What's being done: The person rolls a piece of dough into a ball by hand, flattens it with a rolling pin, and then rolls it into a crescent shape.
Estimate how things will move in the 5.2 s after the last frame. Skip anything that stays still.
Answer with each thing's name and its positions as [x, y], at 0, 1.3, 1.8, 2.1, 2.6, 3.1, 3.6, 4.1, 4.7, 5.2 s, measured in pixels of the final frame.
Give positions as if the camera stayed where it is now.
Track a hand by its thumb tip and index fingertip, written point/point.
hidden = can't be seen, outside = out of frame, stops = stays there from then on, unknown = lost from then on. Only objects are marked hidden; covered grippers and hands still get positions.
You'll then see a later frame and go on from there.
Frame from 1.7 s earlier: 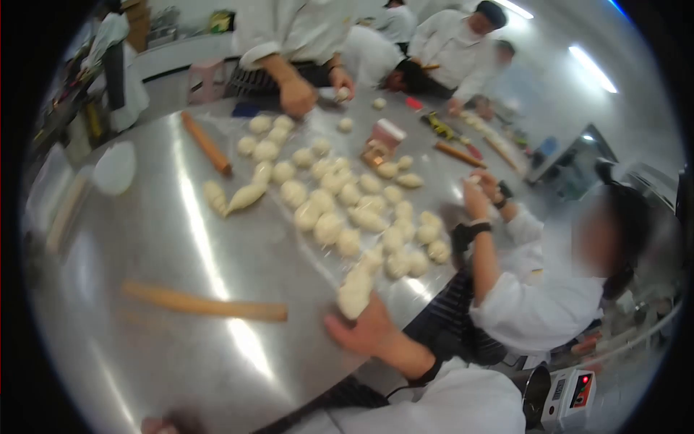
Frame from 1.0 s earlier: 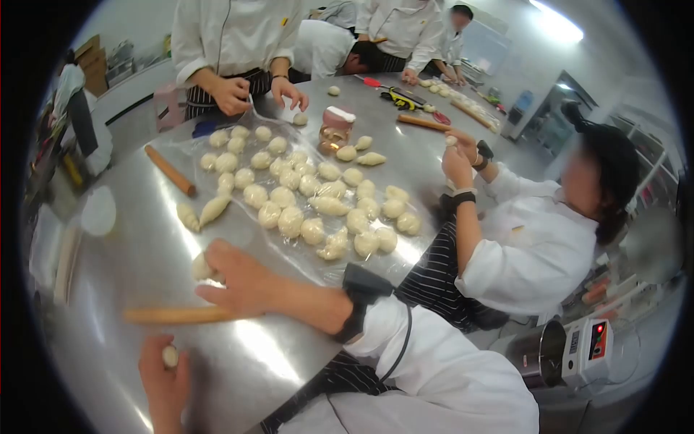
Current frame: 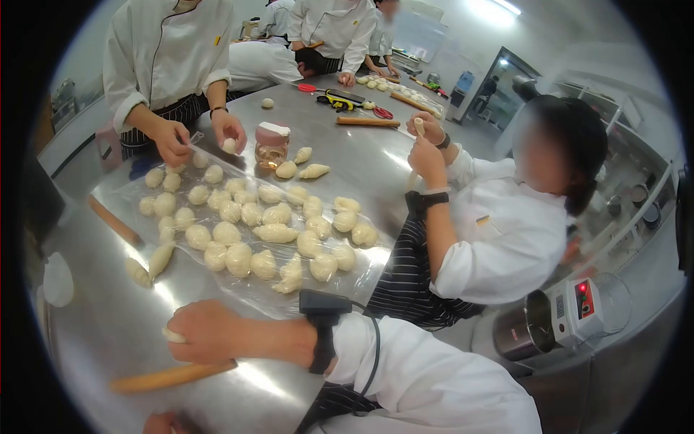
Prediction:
large piece of white dough: [175, 333] [168, 315] [163, 314] [161, 318] [166, 327] [173, 329] [168, 325] stops
small white dough ball: hidden [178, 433] [178, 433] [178, 432] [178, 433] [178, 431] [179, 431] [170, 429] [168, 422] [171, 422]
left hand: [178, 426]/[173, 416] [181, 426]/[174, 418] [181, 425]/[174, 419] [181, 425]/[175, 419] [181, 426]/[175, 418] [182, 425]/[176, 418] [182, 425]/[176, 417] [175, 430]/[149, 400] [176, 425]/[158, 412] [177, 427]/[160, 412]
right hand: [175, 350]/[191, 341] [172, 339]/[174, 321] [181, 330]/[174, 316] [175, 332]/[173, 321] [172, 351]/[177, 330] [173, 349]/[190, 335] [170, 349]/[177, 330] unknown

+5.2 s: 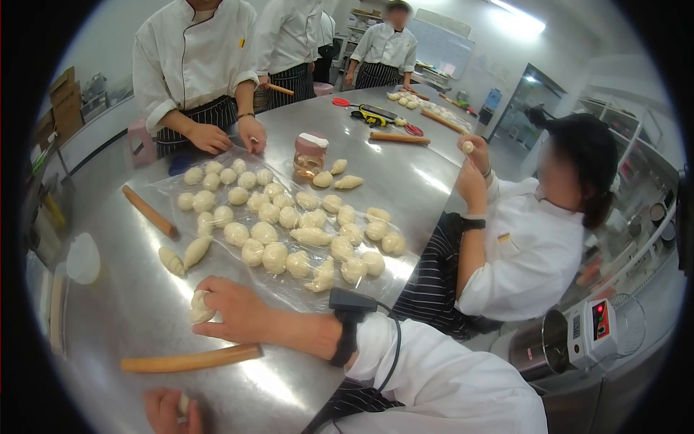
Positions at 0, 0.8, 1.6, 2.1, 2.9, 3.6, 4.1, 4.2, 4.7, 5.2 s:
large piece of white dough: [202, 307] [201, 306] [196, 307] [195, 305] [198, 314] [203, 366] [206, 408] [205, 408] [205, 405] [212, 409]
small white dough ball: [183, 405] [189, 404] [142, 321] stops
left hand: [191, 408]/[177, 392] [185, 411]/[169, 397] [180, 414]/[177, 397] outside/[140, 377] [186, 431]/[160, 395] [202, 416]/[170, 397] [226, 420]/[196, 395] [223, 420]/[195, 395] [221, 417]/[203, 393] [216, 416]/[206, 399]
right hand: [201, 329]/[207, 313] [199, 328]/[206, 308] [201, 328]/[197, 308] [201, 328]/[193, 306] [200, 337]/[204, 316] [237, 393]/[205, 370] [248, 426]/[200, 416] [245, 429]/[192, 416] [242, 432]/[187, 415] outside/[193, 423]

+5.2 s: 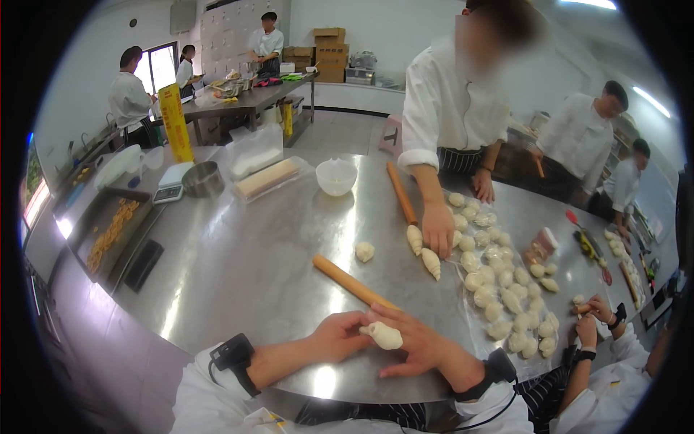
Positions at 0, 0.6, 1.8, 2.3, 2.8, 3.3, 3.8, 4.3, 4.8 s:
large piece of white dough: [383, 335] [384, 320] [380, 314] [378, 321] [380, 322] [380, 321] [373, 334] [369, 346] [373, 346]
left hand: [371, 342]/[378, 328] [373, 341]/[371, 335] [365, 334]/[365, 313] [361, 336]/[370, 325] [372, 342]/[385, 334] [372, 346]/[384, 341] [364, 345]/[373, 340] [368, 339]/[369, 329] [367, 336]/[364, 331]
right hand: [382, 371]/[367, 330] [382, 348]/[379, 310] [386, 349]/[385, 306] [388, 369]/[377, 323] [389, 373]/[371, 324] [382, 354]/[379, 325] [383, 356]/[377, 341] [384, 372]/[382, 356] [385, 371]/[376, 354]

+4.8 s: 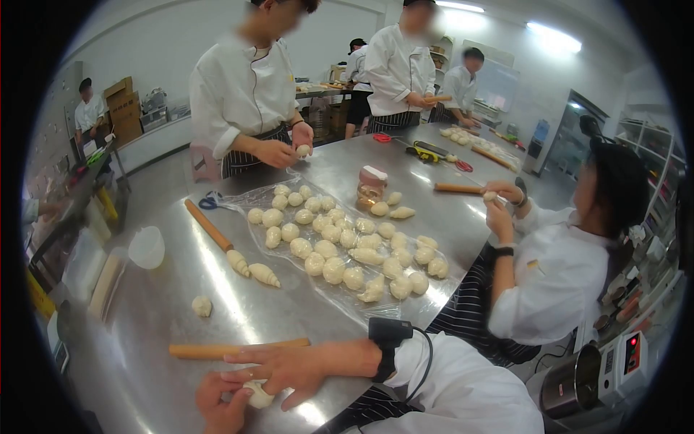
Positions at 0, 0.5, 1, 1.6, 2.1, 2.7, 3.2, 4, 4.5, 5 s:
large piece of white dough: [258, 394] [252, 387] [247, 375] [253, 387] [255, 390] [252, 390] [255, 393] stops
left hand: [244, 390]/[238, 388] [239, 394]/[238, 375] [243, 390]/[234, 374] [263, 395]/[243, 375] [265, 397]/[250, 379] [260, 397]/[248, 377] [248, 389]/[266, 386] [275, 405]/[241, 381] [268, 403]/[243, 386] [256, 395]/[257, 391]
right hand: [291, 406]/[267, 399] [287, 402]/[260, 391] [275, 396]/[247, 382] [282, 401]/[266, 390] [280, 399]/[264, 392] [274, 392]/[267, 388] [272, 397]/[274, 389] [300, 418]/[247, 405] [295, 415]/[251, 402] [270, 395]/[268, 390]

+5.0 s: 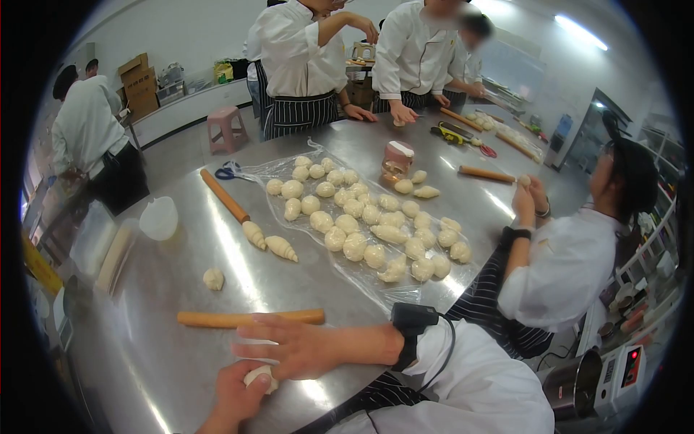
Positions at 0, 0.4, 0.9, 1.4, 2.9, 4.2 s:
left hand: [266, 376]/[266, 372] [257, 382]/[269, 367] [231, 356]/[249, 351] [246, 360]/[243, 357] [234, 355]/[227, 351] [218, 349]/[218, 340]
right hand: [280, 376]/[279, 372] [282, 379]/[280, 372] [287, 388]/[276, 382] [285, 380]/[267, 375] [282, 377]/[256, 370] [284, 378]/[261, 369]

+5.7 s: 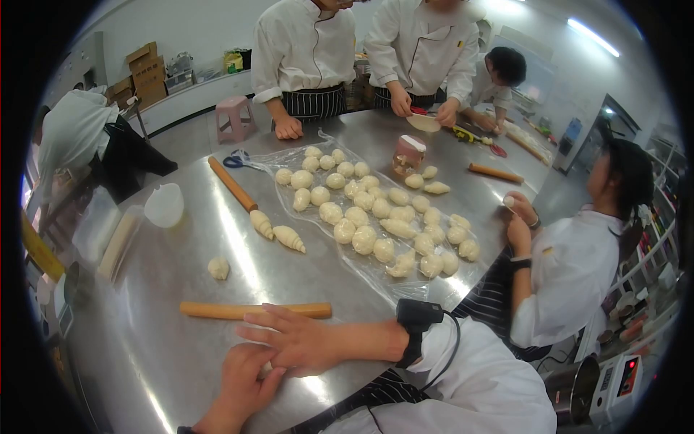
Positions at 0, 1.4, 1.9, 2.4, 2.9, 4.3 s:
large piece of white dough: [265, 369] [264, 369] [264, 367] [262, 366] [262, 363] [250, 351]
left hand: [282, 371]/[273, 356] [280, 370]/[273, 355] [275, 370]/[268, 354] [272, 370]/[265, 355] [264, 368]/[258, 355] [261, 358]/[247, 335]
right hand: [286, 375]/[260, 359] [282, 371]/[279, 363] [282, 367]/[279, 361] [283, 370]/[275, 362] [283, 371]/[283, 360] [284, 360]/[255, 326]

